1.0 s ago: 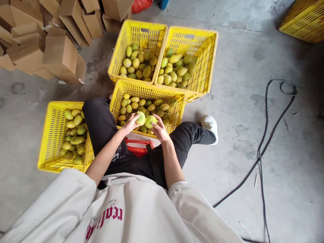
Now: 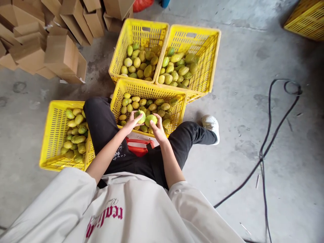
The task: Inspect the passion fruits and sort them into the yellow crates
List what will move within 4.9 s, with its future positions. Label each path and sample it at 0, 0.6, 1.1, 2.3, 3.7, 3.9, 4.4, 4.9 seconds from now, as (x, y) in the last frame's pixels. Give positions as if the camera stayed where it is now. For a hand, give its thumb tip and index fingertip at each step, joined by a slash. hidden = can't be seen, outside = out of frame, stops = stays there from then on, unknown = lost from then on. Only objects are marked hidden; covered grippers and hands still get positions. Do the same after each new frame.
yellow-green passion fruit: (151, 121) (152, 122) (151, 123) (150, 123) (146, 123) (150, 124) (156, 127) (156, 125)
right hand: (152, 121)/(154, 115) (152, 121)/(154, 116) (152, 121)/(154, 116) (149, 123)/(153, 116) (150, 120)/(151, 117) (154, 120)/(153, 116) (162, 120)/(157, 121) (161, 119)/(157, 120)

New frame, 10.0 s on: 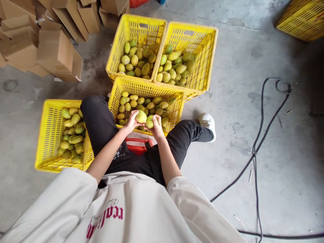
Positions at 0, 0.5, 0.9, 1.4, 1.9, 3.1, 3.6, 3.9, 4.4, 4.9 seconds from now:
yellow-green passion fruit: (141, 117) (139, 116) (143, 119) (138, 116) (142, 119) (134, 72) stops
yellow-green passion fruit: (151, 122) (149, 124) (154, 122) (147, 124) (153, 126) (175, 73) (165, 57) stops
left hand: (138, 111)/(140, 110) (136, 108)/(141, 113) (140, 112)/(143, 114) (133, 108)/(139, 112) (142, 112)/(137, 113) (166, 71)/(161, 66) (131, 127)/(131, 124) (134, 128)/(133, 126) (136, 128)/(135, 126) (142, 115)/(138, 108)
right hand: (153, 117)/(154, 117) (149, 119)/(152, 119) (158, 116)/(154, 118) (151, 120)/(149, 118) (157, 120)/(156, 122) (165, 112)/(166, 112) unknown

